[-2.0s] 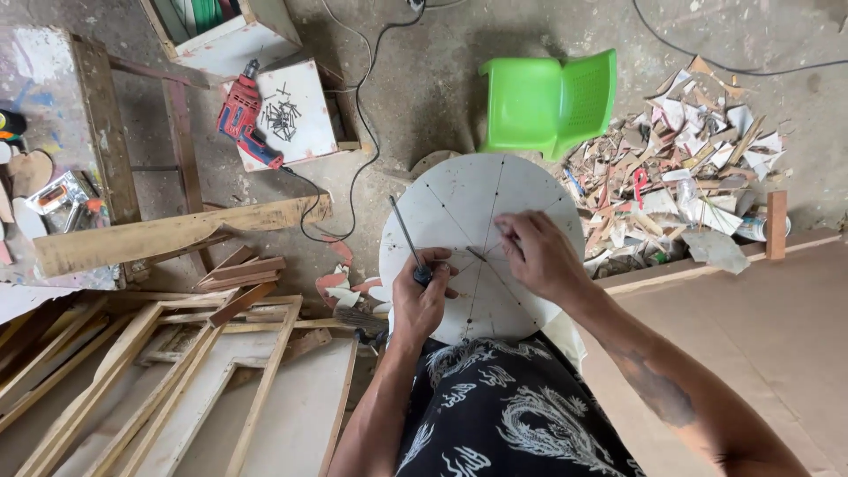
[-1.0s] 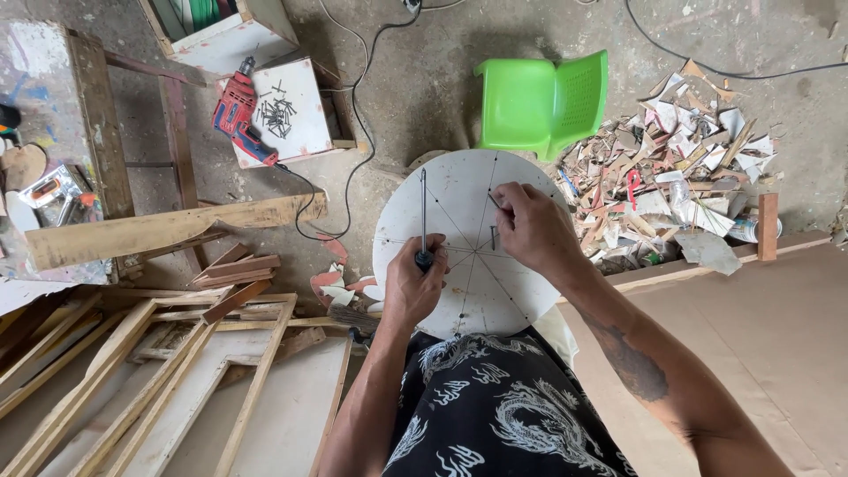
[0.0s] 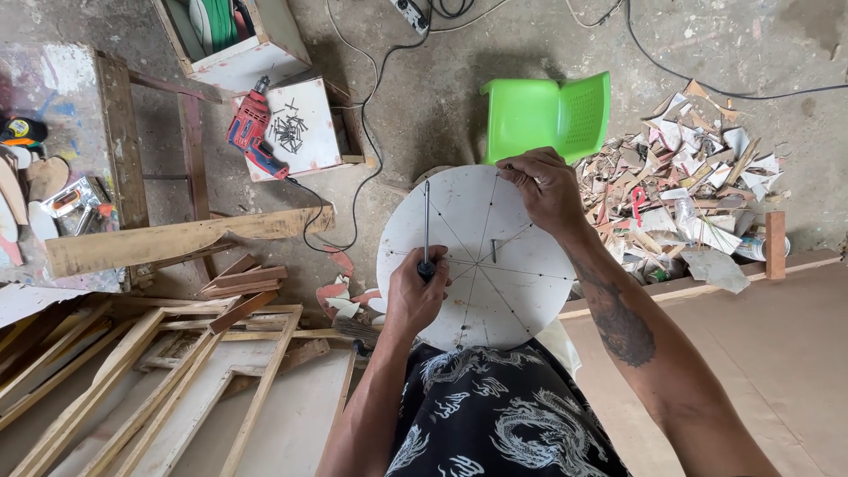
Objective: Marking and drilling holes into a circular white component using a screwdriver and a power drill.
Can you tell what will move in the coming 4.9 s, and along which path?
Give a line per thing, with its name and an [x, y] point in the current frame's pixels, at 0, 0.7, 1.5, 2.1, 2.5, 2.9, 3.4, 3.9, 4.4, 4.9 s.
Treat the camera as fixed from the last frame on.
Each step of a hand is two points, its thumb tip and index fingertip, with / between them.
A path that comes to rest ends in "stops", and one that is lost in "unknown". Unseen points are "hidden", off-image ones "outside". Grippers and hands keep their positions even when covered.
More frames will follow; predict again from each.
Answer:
screwdriver with green and black handle: [427, 241] [429, 245] [425, 201] [462, 163] [470, 154] [474, 157] [494, 167] hidden hidden hidden
left hand: [442, 266]/[444, 255] [443, 262]/[442, 254] [425, 221]/[394, 189] [485, 159]/[457, 139] [494, 151]/[471, 129] [497, 151]/[474, 128] [532, 164]/[513, 129] [531, 164]/[533, 112] [529, 166]/[539, 112] [537, 167]/[555, 127]
right hand: [504, 167]/[500, 166] [497, 169]/[495, 170] [496, 178]/[493, 174] [499, 177]/[492, 173] [501, 175]/[493, 173] [500, 176]/[490, 174] [499, 173]/[491, 173] [497, 174]/[494, 180] stops

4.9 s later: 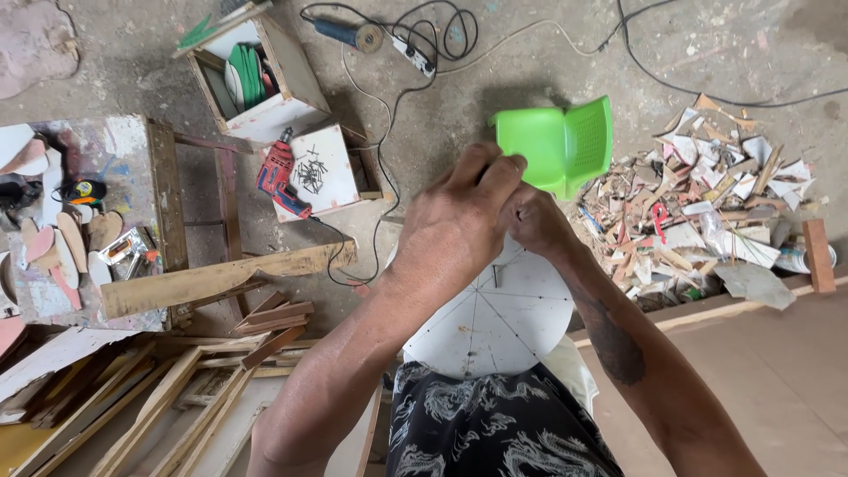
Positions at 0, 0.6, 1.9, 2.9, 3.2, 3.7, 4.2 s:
left hand: [517, 193]/[528, 156] [516, 186]/[529, 159] [509, 195]/[532, 173] [499, 211]/[520, 188] [494, 205]/[527, 185] [480, 186]/[503, 166] [493, 197]/[517, 173]

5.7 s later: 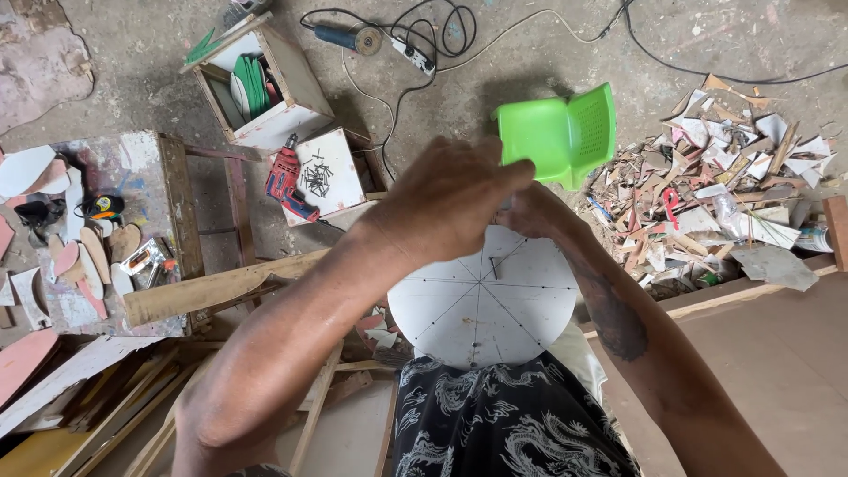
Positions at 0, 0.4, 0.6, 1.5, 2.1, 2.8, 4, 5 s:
left hand: [484, 201]/[519, 172] [494, 202]/[535, 160] [496, 191]/[544, 133] [496, 215]/[483, 178] [495, 203]/[493, 183] [498, 195]/[497, 188] [500, 202]/[498, 188] [501, 203]/[496, 188]
right hand: [484, 218]/[488, 199] [496, 215]/[487, 186] [520, 191]/[502, 152] [565, 207]/[487, 193] [540, 210]/[498, 200] [503, 207]/[505, 183] [471, 217]/[516, 192] [473, 207]/[502, 179]

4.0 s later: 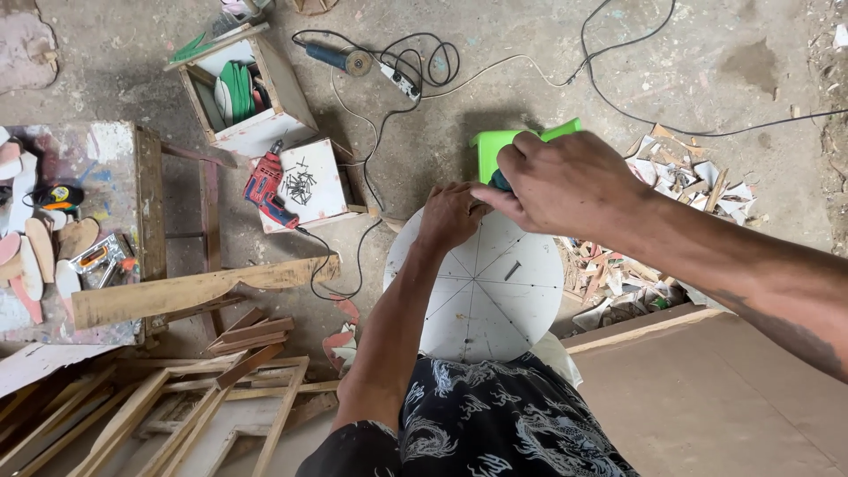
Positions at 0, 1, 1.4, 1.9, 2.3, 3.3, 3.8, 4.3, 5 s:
screwdriver with green and black handle: [500, 183] [489, 190] [491, 185] [493, 178] [505, 160] [490, 187] stops
right hand: [484, 197]/[523, 178] [487, 187]/[512, 165] [481, 197]/[500, 177] [480, 187]/[513, 169] [486, 173]/[494, 147] [496, 197]/[488, 170] [495, 202]/[505, 179] [484, 200]/[489, 181] [480, 203]/[514, 177]

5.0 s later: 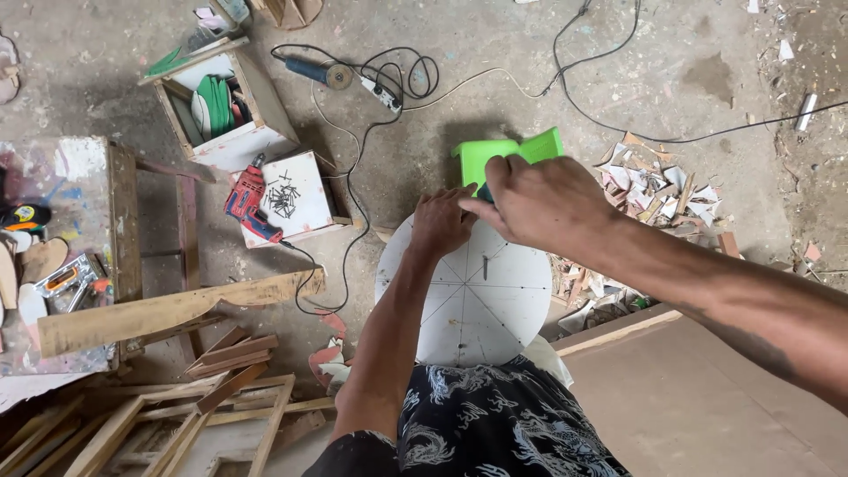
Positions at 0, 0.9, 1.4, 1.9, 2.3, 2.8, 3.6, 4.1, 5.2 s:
screwdriver with green and black handle: [484, 193] [483, 188] [496, 168] [478, 180] [489, 195] [494, 190] [472, 181] [486, 170] hidden
left hand: [475, 210]/[475, 189] [476, 213]/[473, 188] [478, 212]/[474, 186] [476, 213]/[472, 202] [474, 214]/[471, 189] [476, 215]/[471, 182] [472, 215]/[445, 136] [496, 158]/[508, 147] [520, 165]/[506, 204]
right hand: [474, 208]/[506, 182] [484, 196]/[470, 183] [474, 170]/[468, 158] [477, 184]/[456, 180] [472, 191]/[514, 190] [495, 213]/[488, 188] [449, 199]/[480, 170] [488, 198]/[491, 168] [468, 217]/[468, 209]

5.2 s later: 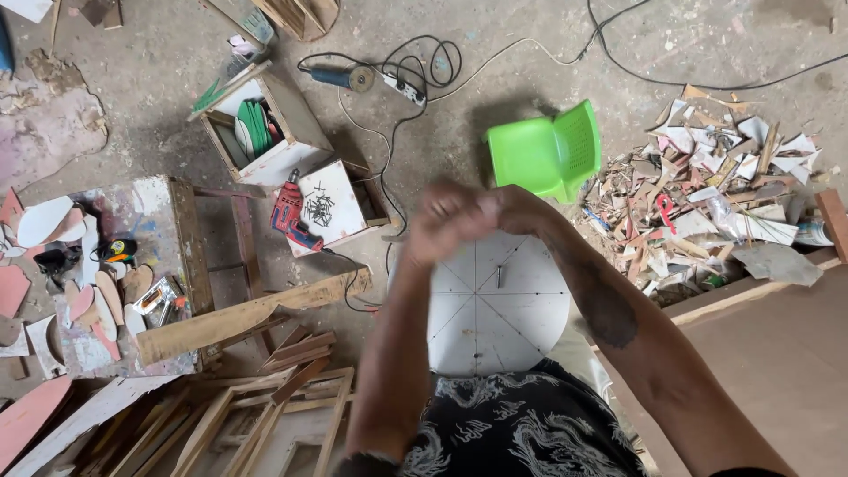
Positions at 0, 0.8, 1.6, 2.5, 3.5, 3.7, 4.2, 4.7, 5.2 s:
left hand: [487, 193]/[480, 232] [479, 182]/[480, 227] [479, 194]/[484, 221] [488, 164]/[477, 199] [465, 154]/[477, 173] [472, 199]/[479, 237] [490, 163]/[490, 194] [456, 152]/[468, 192] [466, 174]/[483, 200]

